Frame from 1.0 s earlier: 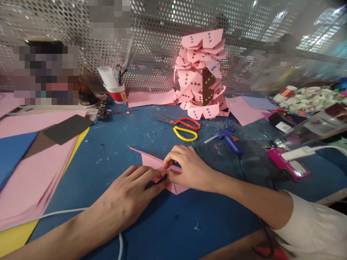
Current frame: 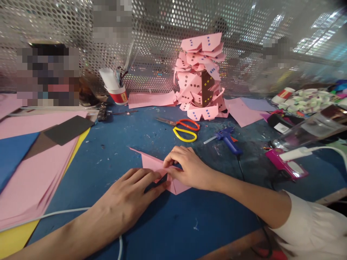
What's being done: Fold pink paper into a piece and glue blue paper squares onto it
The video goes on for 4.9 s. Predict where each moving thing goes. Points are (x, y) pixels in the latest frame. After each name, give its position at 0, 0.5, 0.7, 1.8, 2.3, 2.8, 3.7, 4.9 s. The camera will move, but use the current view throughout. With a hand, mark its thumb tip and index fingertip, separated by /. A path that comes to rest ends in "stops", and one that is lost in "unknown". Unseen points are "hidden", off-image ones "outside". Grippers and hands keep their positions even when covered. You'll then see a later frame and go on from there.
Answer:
folded pink paper glasses: (166, 173) (169, 173) (169, 173) (167, 165) (162, 166) (163, 168) (160, 165) (157, 170)
left hand: (154, 191)/(170, 185) (149, 189)/(165, 183) (149, 190)/(165, 183) (142, 169)/(144, 161) (143, 166)/(137, 143) (146, 167)/(140, 145) (147, 168)/(145, 157) (141, 161)/(140, 168)
right hand: (170, 168)/(167, 167) (175, 168)/(179, 170) (178, 167)/(179, 171) (174, 164)/(175, 157) (170, 164)/(173, 159) (168, 167)/(172, 162) (168, 165)/(168, 162) (168, 169)/(167, 164)

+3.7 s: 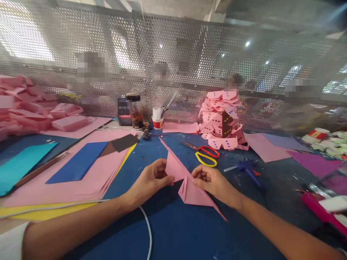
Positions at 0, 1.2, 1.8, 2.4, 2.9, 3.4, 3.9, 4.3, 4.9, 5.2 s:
folded pink paper glasses: (186, 178) (183, 182) (186, 188) (222, 161) (208, 167) (196, 192) (190, 181) (192, 181) (191, 184) (188, 191)
left hand: (176, 177)/(175, 169) (172, 171)/(170, 177) (176, 173)/(175, 180) (170, 161)/(176, 172) (170, 163)/(176, 172) (181, 180)/(181, 182) (176, 171)/(174, 174) (176, 171)/(176, 171) (178, 179)/(179, 164) (179, 176)/(184, 178)
right hand: (192, 180)/(192, 178) (193, 182)/(191, 179) (195, 190)/(189, 188) (215, 169)/(209, 165) (212, 163)/(206, 154) (195, 186)/(191, 179) (196, 182)/(193, 179) (198, 182)/(193, 181) (207, 176)/(196, 171) (198, 181)/(188, 180)

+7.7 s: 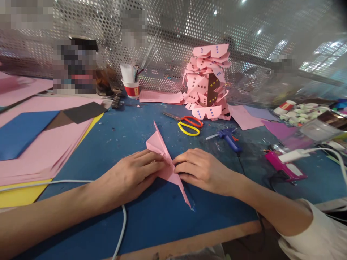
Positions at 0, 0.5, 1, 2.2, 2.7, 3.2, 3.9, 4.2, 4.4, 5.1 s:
left hand: (158, 171)/(169, 168) (160, 173)/(168, 174) (160, 175)/(168, 175) (161, 177)/(171, 179) (161, 178)/(169, 180) (162, 178)/(171, 179) (162, 179)/(171, 180) (162, 179)/(171, 180) (161, 179)/(171, 180) (161, 179)/(175, 175)
right hand: (180, 176)/(175, 173) (182, 176)/(177, 174) (181, 175)/(178, 175) (175, 171)/(180, 172) (177, 172)/(179, 172) (177, 171)/(179, 172) (175, 171)/(178, 170) (176, 171)/(178, 169) stops

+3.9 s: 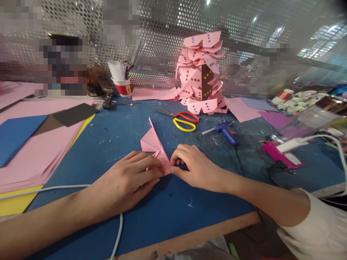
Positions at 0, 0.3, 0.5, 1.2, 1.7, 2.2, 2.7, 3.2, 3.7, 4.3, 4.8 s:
left hand: (157, 178)/(167, 178) (157, 178)/(167, 178) (157, 178)/(167, 178) (157, 178)/(171, 172) (157, 180)/(173, 173) (157, 179)/(172, 174) (157, 180)/(172, 175) (157, 180)/(175, 170) (157, 180)/(174, 172) (157, 180)/(175, 171) (156, 180)/(173, 173)

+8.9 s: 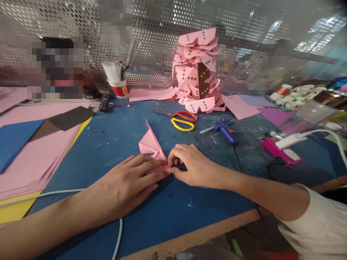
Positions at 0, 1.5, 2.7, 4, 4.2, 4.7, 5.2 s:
left hand: (154, 182)/(172, 173) (154, 182)/(175, 173) (155, 180)/(171, 170) (152, 177)/(166, 165) (149, 168)/(161, 155) (146, 153)/(147, 138) (141, 145)/(139, 132)
right hand: (175, 168)/(173, 167) (175, 168)/(173, 168) (177, 162)/(172, 164) (169, 168)/(171, 165) (169, 172)/(171, 166) (170, 166)/(173, 167) (172, 164)/(173, 164)

